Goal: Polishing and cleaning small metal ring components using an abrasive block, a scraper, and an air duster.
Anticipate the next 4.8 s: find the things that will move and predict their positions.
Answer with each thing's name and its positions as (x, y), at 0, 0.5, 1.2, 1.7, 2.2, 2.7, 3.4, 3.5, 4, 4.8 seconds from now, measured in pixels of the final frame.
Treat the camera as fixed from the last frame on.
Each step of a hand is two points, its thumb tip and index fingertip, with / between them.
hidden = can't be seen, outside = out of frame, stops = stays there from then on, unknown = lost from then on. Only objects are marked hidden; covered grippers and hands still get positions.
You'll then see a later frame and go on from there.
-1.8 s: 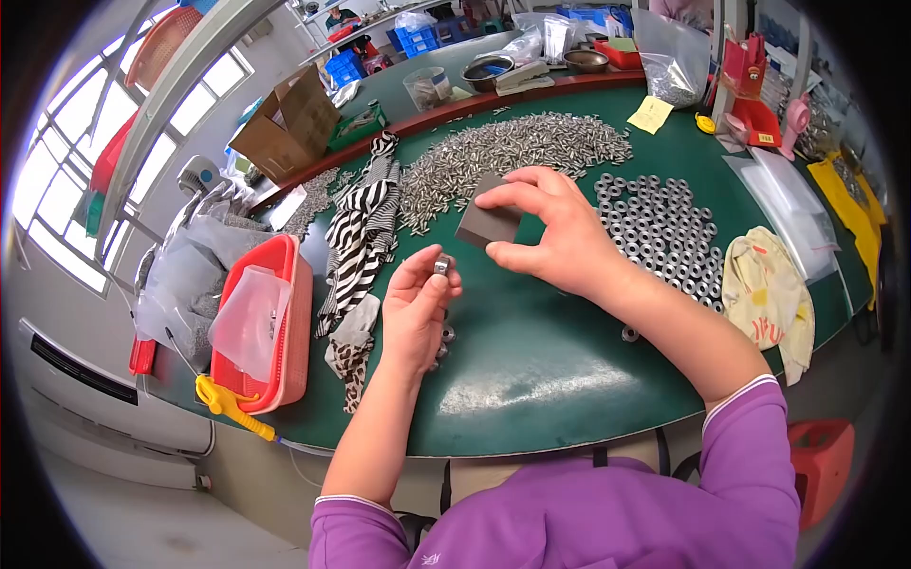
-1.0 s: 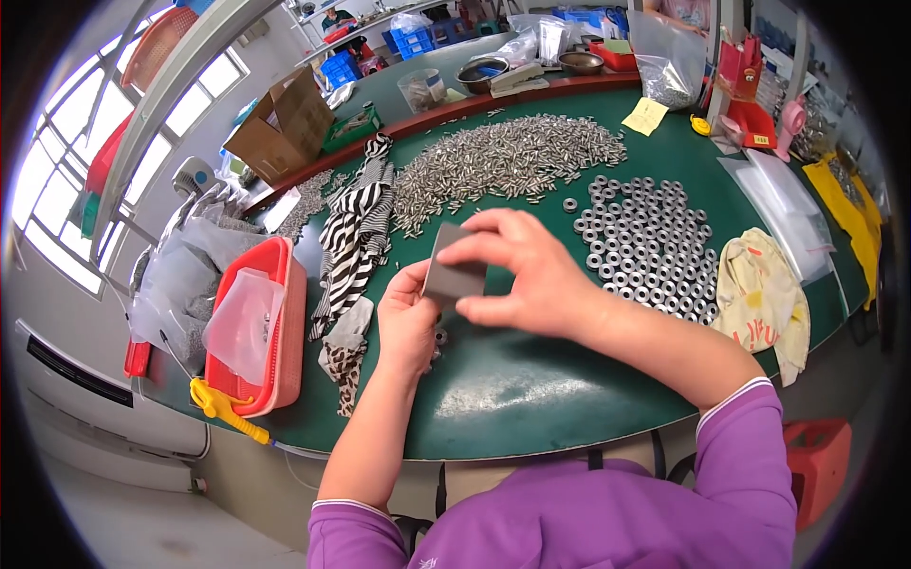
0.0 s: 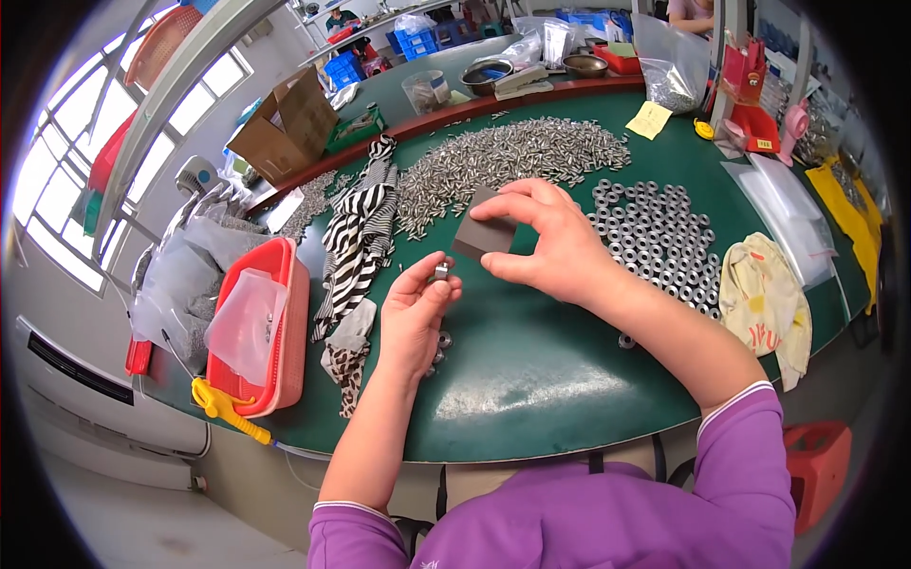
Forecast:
dark grey abrasive block: (485, 228) (466, 255) (485, 225) (490, 219) (456, 290) (471, 247) (484, 227) (469, 256) (464, 270) (492, 224)
left hand: (443, 283)/(439, 255) (449, 285)/(448, 259) (443, 282)/(420, 246) (442, 280)/(439, 250) (452, 286)/(447, 263) (447, 282)/(420, 243) (444, 281)/(422, 245) (450, 279)/(426, 242) (454, 285)/(411, 238) (443, 278)/(443, 251)
right hand: (498, 262)/(488, 213) (483, 292)/(465, 248) (500, 256)/(489, 212) (505, 250)/(497, 205) (476, 331)/(450, 288) (486, 293)/(467, 247) (500, 261)/(487, 214) (487, 294)/(468, 244) (483, 308)/(463, 263) (507, 253)/(493, 209)

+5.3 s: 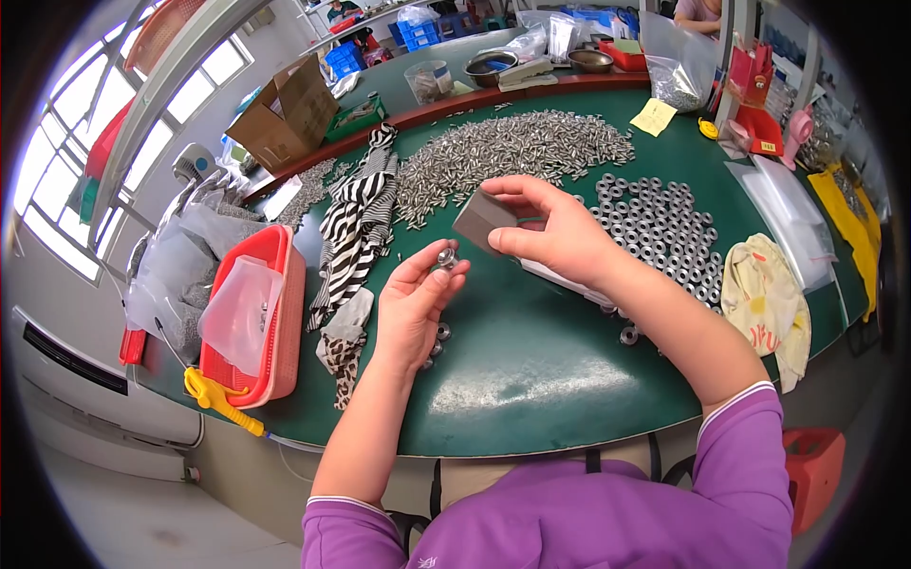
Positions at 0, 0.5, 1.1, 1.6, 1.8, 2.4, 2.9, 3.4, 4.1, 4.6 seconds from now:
small metal ring: (447, 259) (449, 265) (447, 264) (449, 277) (471, 281) (466, 285) (458, 281) hidden hidden (457, 273)
dark grey abrasive block: (487, 223) (477, 238) (469, 262) (464, 257) (476, 223) (491, 214) (477, 226) (459, 242) (460, 260) (491, 205)
left hand: (444, 269)/(443, 243) (455, 278)/(422, 236) (451, 277)/(399, 225) (458, 289)/(410, 226) (473, 296)/(427, 229) (471, 299)/(428, 234) (464, 296)/(419, 232) (459, 286)/(411, 227) (454, 286)/(410, 229) (457, 280)/(424, 235)
right hand: (498, 239)/(484, 192) (509, 272)/(471, 186) (502, 300)/(463, 212) (497, 293)/(464, 207) (500, 256)/(483, 180) (497, 241)/(509, 178) (482, 255)/(502, 188) (475, 281)/(478, 197) (483, 294)/(471, 209) (501, 241)/(512, 163)

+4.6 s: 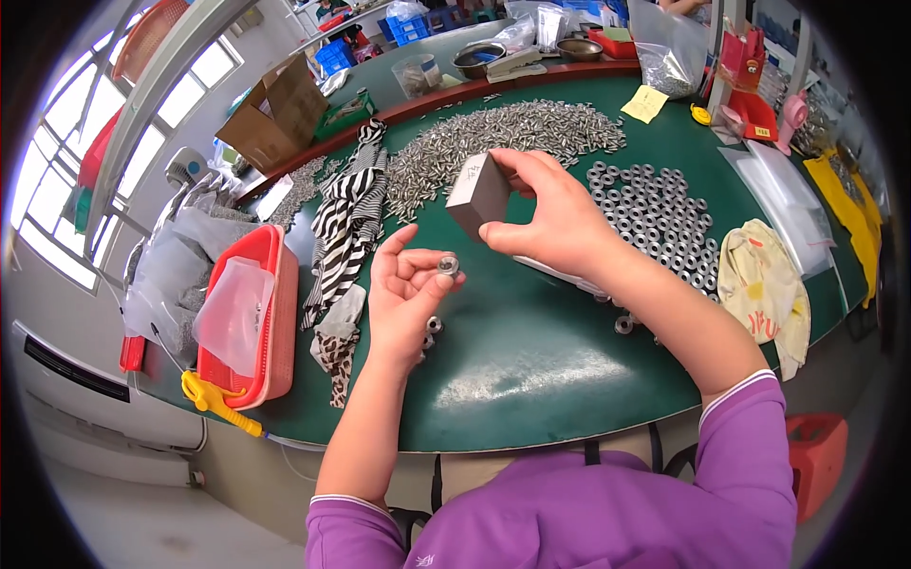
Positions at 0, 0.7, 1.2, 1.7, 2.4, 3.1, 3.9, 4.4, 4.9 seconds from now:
dark grey abrasive block: (480, 196) (492, 216) (458, 263) (490, 204) (480, 218) (473, 235) (481, 218) (487, 209) (466, 242)
left hand: (447, 274)/(414, 229) (424, 258)/(425, 236) (434, 265)/(412, 233) (437, 267)/(411, 231) (438, 266)/(435, 243) (442, 273)/(415, 237) (440, 271)/(415, 234) (440, 265)/(437, 246) (432, 267)/(408, 236)
right hand: (491, 232)/(500, 154) (508, 242)/(495, 176) (480, 292)/(460, 216) (503, 234)/(498, 169) (497, 242)/(484, 174) (488, 262)/(474, 195) (493, 251)/(478, 181) (502, 239)/(489, 171) (470, 286)/(452, 211)

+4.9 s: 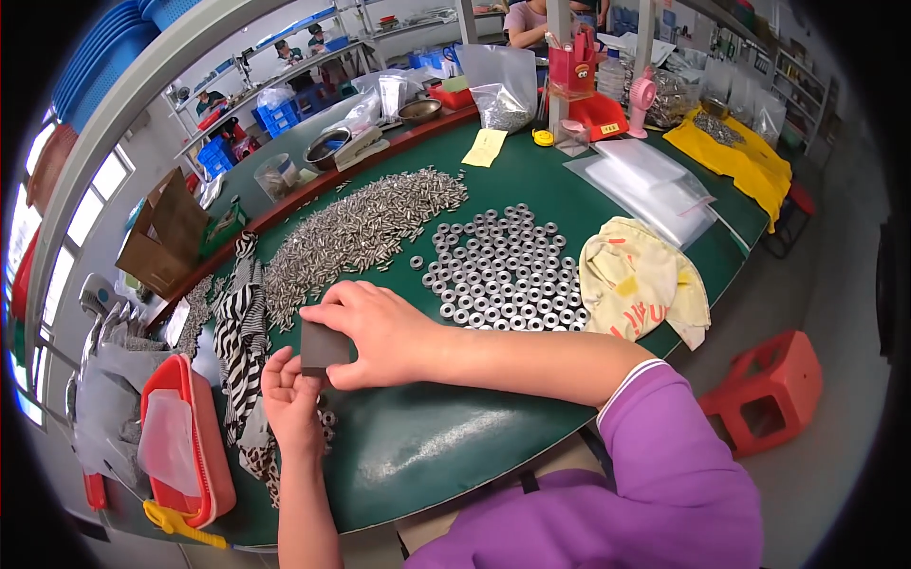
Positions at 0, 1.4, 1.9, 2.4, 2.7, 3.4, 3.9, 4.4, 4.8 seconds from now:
dark grey abrasive block: (325, 346) (341, 311) (335, 351) (336, 333) (342, 307) (338, 307) (336, 318) (332, 316) (341, 300)
left hand: (310, 371)/(285, 348) (322, 374)/(299, 346) (325, 376)/(284, 346) (329, 377)/(284, 346) (324, 372)/(290, 346) (318, 375)/(303, 364) (315, 374)/(294, 359) (313, 371)/(303, 358) (314, 377)/(313, 360)
right hand: (339, 382)/(306, 322) (349, 341)/(326, 285) (354, 363)/(327, 311) (356, 355)/(330, 301) (358, 327)/(337, 273) (354, 336)/(327, 278) (353, 340)/(325, 285) (351, 338)/(322, 280) (353, 330)/(329, 273)

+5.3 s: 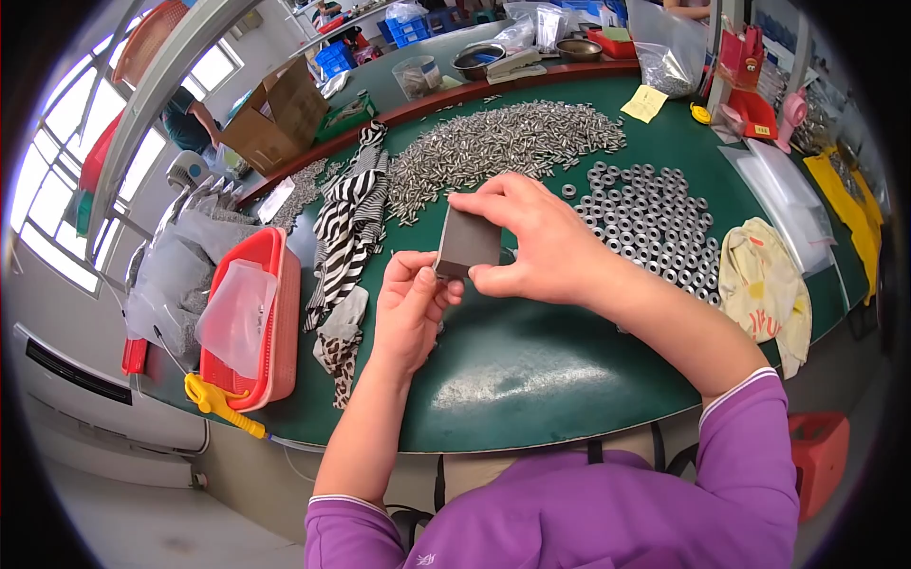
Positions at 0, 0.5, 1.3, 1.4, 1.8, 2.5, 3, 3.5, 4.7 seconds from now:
small metal ring: (443, 270) (436, 271) (438, 270) (441, 272) (435, 272) (441, 275) (434, 269) (433, 271) (363, 336)
dark grey abrasive block: (468, 242) (468, 237) (473, 223) (469, 234) (472, 220) (475, 224) (472, 226) (489, 203) (489, 317)
left hand: (426, 270)/(433, 261) (417, 263)/(436, 261) (419, 262)/(437, 262) (419, 263)/(437, 263) (416, 261)/(432, 263) (420, 262)/(438, 266) (416, 260)/(433, 259) (413, 259)/(429, 260) (338, 344)/(348, 311)
right hand: (490, 255)/(469, 189) (485, 264)/(465, 196) (487, 258)/(468, 189) (484, 259)/(467, 191) (485, 256)/(470, 185) (484, 252)/(471, 185) (486, 258)/(471, 188) (497, 237)/(487, 172) (512, 342)/(470, 275)

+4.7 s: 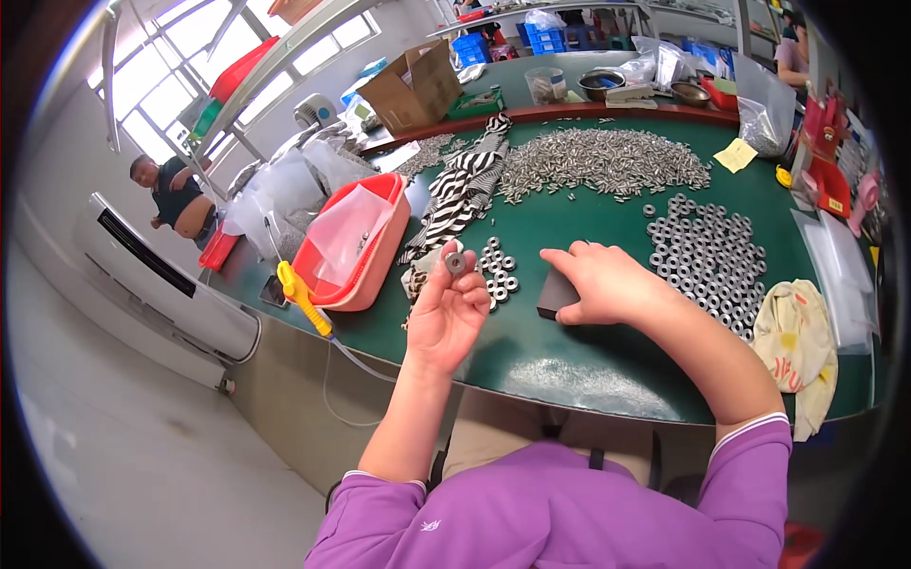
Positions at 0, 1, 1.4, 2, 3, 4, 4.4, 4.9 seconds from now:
small metal ring: (455, 263) (496, 279) (512, 286) (317, 351) (288, 403) (293, 411) (291, 413) (282, 407)
dark grey abrasive block: (558, 292) (509, 263) (524, 247) (566, 276) stops
yellow air duster gun: (295, 289) (295, 289) (295, 289) (295, 289) (287, 305) (372, 422) stops
left hand: (433, 263)/(450, 241) (492, 288)/(505, 272) (498, 290)/(510, 275) (309, 360)/(312, 344) (282, 411)/(281, 400) (283, 415)/(286, 406) (283, 417)/(285, 407) (289, 405)/(264, 400)
right hand: (570, 316)/(553, 252) (534, 297)/(513, 236) (546, 279)/(527, 218) (548, 308)/(521, 238) (287, 350)/(286, 337) (374, 434)/(386, 418) stops

